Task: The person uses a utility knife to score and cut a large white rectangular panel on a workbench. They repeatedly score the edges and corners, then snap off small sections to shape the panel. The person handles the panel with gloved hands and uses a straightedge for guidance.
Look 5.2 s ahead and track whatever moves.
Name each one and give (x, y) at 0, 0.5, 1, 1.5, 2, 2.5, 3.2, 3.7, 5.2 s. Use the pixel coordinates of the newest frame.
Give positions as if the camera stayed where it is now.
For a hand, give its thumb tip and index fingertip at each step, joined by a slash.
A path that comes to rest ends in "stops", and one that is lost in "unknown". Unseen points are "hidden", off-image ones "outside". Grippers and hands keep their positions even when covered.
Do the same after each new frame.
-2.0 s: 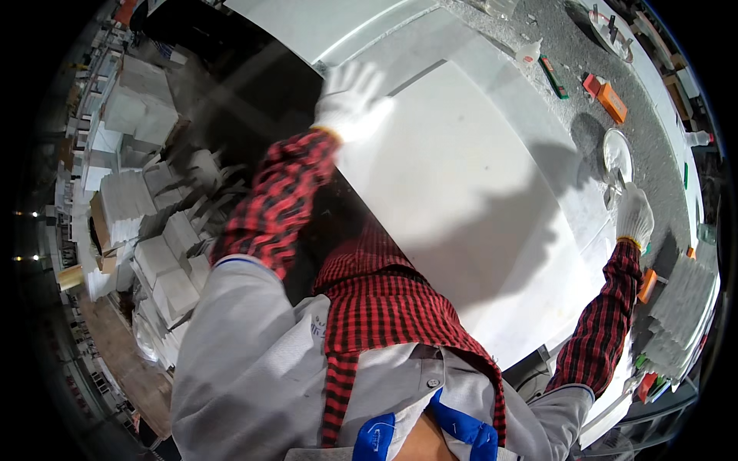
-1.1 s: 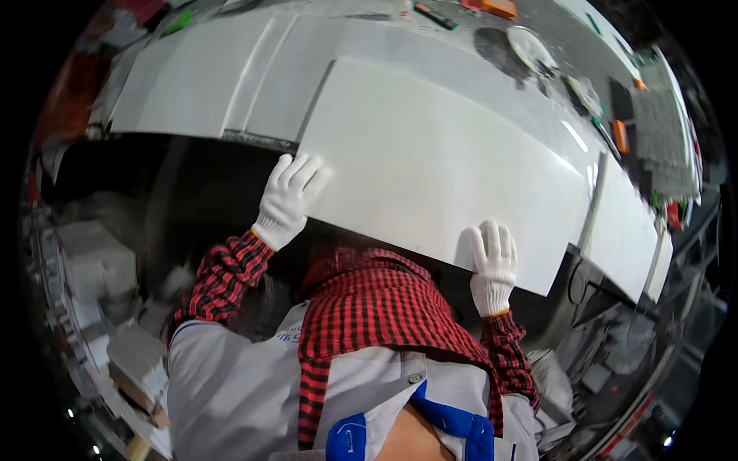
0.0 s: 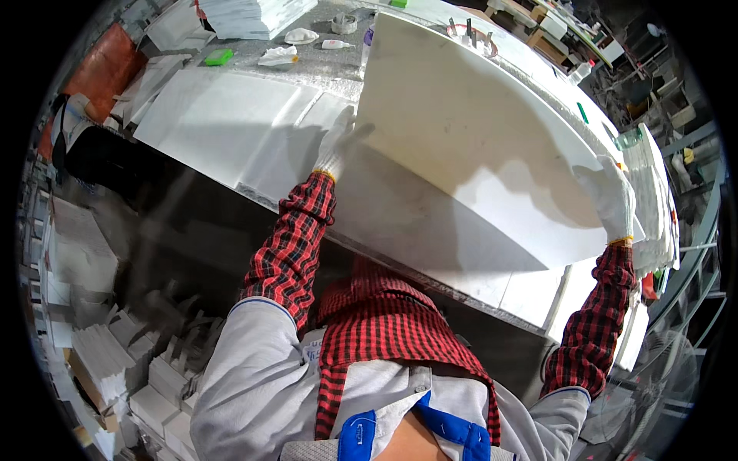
large white marble panel: (473, 144) (478, 140) (488, 174) (462, 223) (427, 232) (413, 225) (413, 224) (420, 217) (419, 214)
left hand: (371, 121)/(348, 110) (362, 113)/(364, 112) (391, 80)/(370, 79) (455, 122)/(457, 86) (445, 149)/(446, 118) (455, 144)/(479, 113) (445, 142)/(467, 120) (439, 138)/(458, 119) (438, 139)/(455, 123)
right hand: (585, 172)/(594, 159) (599, 170)/(602, 161) (589, 274)/(595, 263) (480, 324)/(475, 320) (440, 313)/(431, 312) (428, 310)/(420, 310) (433, 317)/(429, 318) (529, 189)/(542, 188) (534, 179)/(534, 177)

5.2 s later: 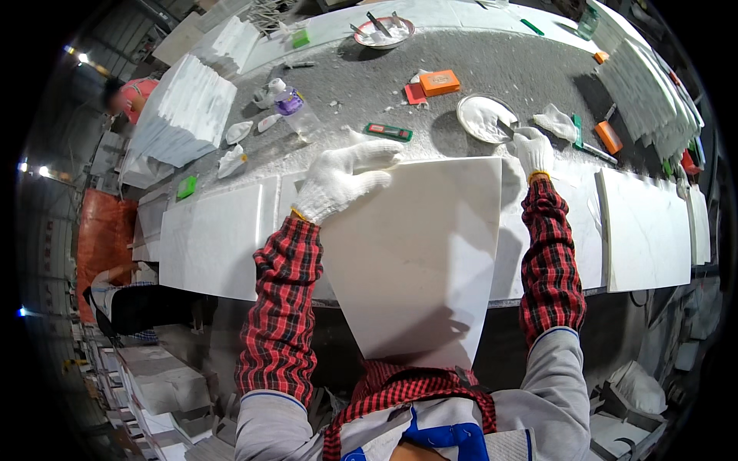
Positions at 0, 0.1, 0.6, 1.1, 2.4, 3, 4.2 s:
large white marble panel: (413, 254) (411, 253) (408, 264) (410, 260) (402, 267) (409, 264) (408, 264)
flat metal scraper blade: (507, 128) (507, 128) (500, 123) (419, 156) (399, 166) (403, 162) (397, 165)
left hand: (383, 181)/(391, 150) (382, 180)/(391, 150) (369, 136)/(388, 124) (358, 138)/(372, 113) (360, 145)/(372, 120) (361, 139)/(381, 114) (351, 154)/(360, 126)
right hand: (517, 134)/(517, 130) (518, 136)/(516, 133) (521, 120)/(514, 118) (465, 133)/(459, 132) (444, 145)/(434, 140) (443, 143)/(433, 138) (439, 143)/(428, 137)

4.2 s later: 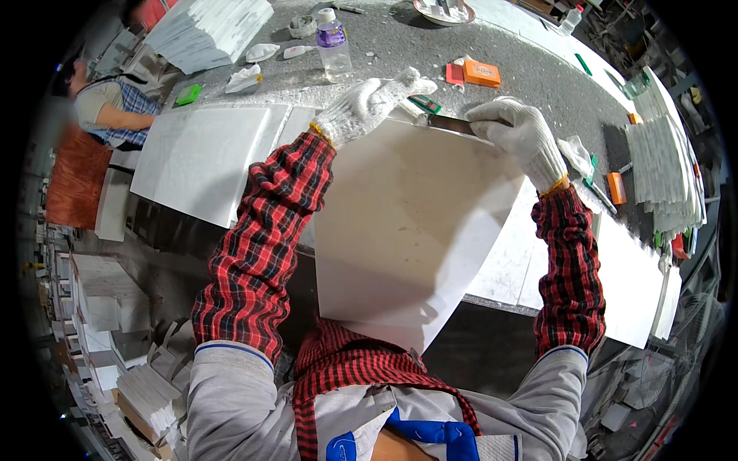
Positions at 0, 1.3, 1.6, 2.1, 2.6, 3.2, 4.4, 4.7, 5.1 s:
flat metal scraper blade: (451, 123) (528, 146) (526, 144) (519, 143) (540, 144) (475, 143) (456, 137) (448, 134) (461, 131)
left hand: (384, 103)/(403, 80) (401, 94)/(420, 93) (401, 93)/(426, 100) (423, 91)/(436, 108) (392, 113)/(412, 97) (411, 97)/(421, 102) (416, 87)/(425, 101) (413, 88)/(424, 95) (412, 100)/(417, 92)
right hand: (478, 125)/(468, 115) (544, 157)/(541, 151) (541, 155)/(539, 150) (531, 151)/(529, 148) (561, 159)/(558, 152) (501, 160)/(497, 150) (488, 153)/(482, 141) (478, 146)/(473, 136) (499, 150)/(496, 135)

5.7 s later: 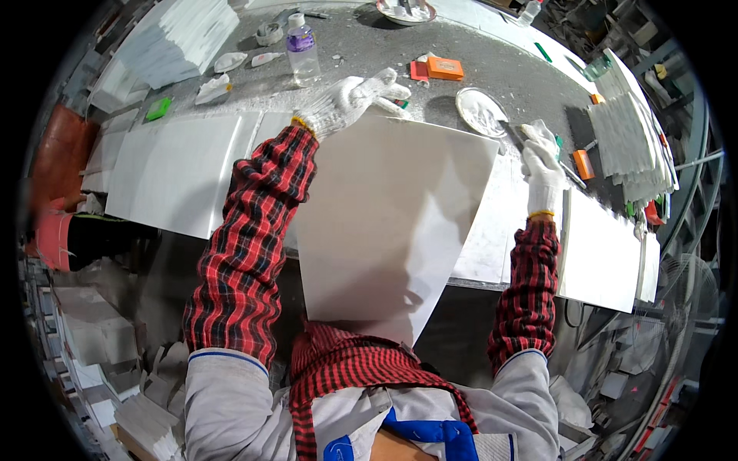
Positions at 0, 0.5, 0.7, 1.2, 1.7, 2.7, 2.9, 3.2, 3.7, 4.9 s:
flat metal scraper blade: (512, 134) (489, 132) (491, 133) (520, 134) (437, 123) (463, 132) (493, 121) (525, 134) (476, 125) (448, 128)
right hand: (529, 150)/(526, 143) (500, 137)/(498, 135) (501, 135)/(499, 135) (533, 137)/(529, 130) (464, 133)/(457, 125) (477, 135)/(472, 126) (519, 139)/(513, 130) (531, 126)/(530, 125) (506, 144)/(501, 131) (481, 130)/(475, 123)

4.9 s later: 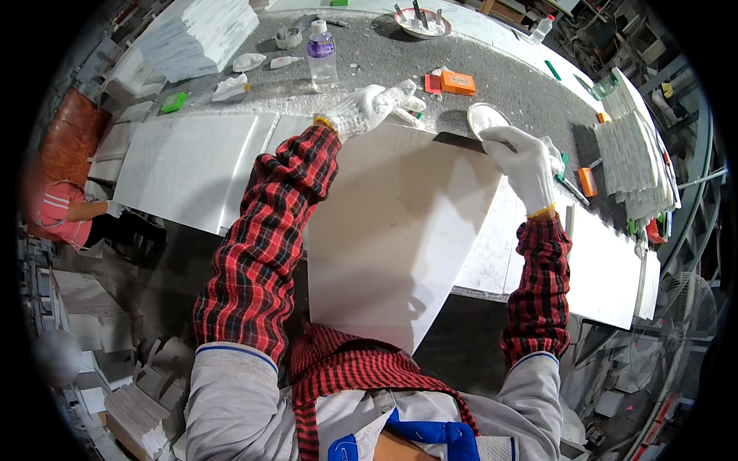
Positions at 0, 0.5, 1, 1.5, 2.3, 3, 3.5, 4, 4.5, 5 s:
large white marble panel: (395, 233) (401, 227) (403, 220) (389, 228) (390, 211) (414, 218) (396, 223) (420, 207) (427, 199) (434, 190)
flat metal scraper blade: (459, 141) (508, 155) (493, 148) (500, 150) (494, 135) (502, 149) stops
small white glue bottle: hidden hidden hidden hidden (365, 106) (365, 106) (365, 106) (365, 106) (365, 106) (350, 110)
left hand: (408, 91)/(410, 108) (415, 85)/(413, 108) (394, 92)/(397, 106) (400, 98)/(399, 106) (419, 115)/(425, 111) (398, 83)/(402, 104) (365, 79)/(375, 98) (384, 86)/(384, 107) (397, 87)/(399, 116) (402, 95)/(401, 115)
right hand: (491, 143)/(485, 136) (520, 156)/(519, 154) (512, 157)/(512, 154) (524, 152)/(518, 148) (489, 96)/(485, 100) (542, 254)/(540, 248) (526, 258)/(533, 250) (526, 255)/(531, 246) (391, 123)/(389, 102) (354, 117)/(351, 105)

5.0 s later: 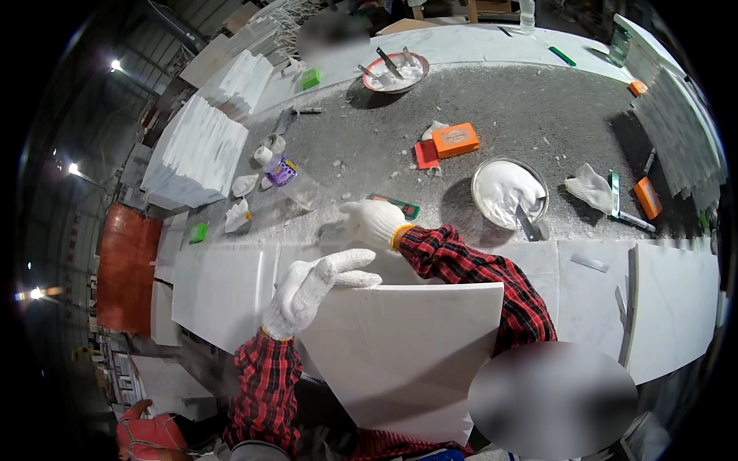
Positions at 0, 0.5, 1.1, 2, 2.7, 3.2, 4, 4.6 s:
large white marble panel: (404, 357) (381, 368) (381, 375) (388, 379) (379, 383) stops
small white glue bottle: (344, 224) (431, 222) (481, 302) (417, 303) (411, 303) (410, 301) stops
left hand: (330, 262)/(364, 255) (331, 253)/(371, 257) (340, 252)/(374, 238) (352, 241)/(375, 224) (334, 250)/(355, 234) (340, 248)/(354, 235) stops
right hand: (353, 228)/(347, 212) (439, 222)/(435, 216) (503, 315)/(503, 278) (440, 291)/(449, 274) (439, 286)/(445, 273) (439, 285)/(446, 272) (436, 282)/(445, 269) (437, 277)/(444, 269)

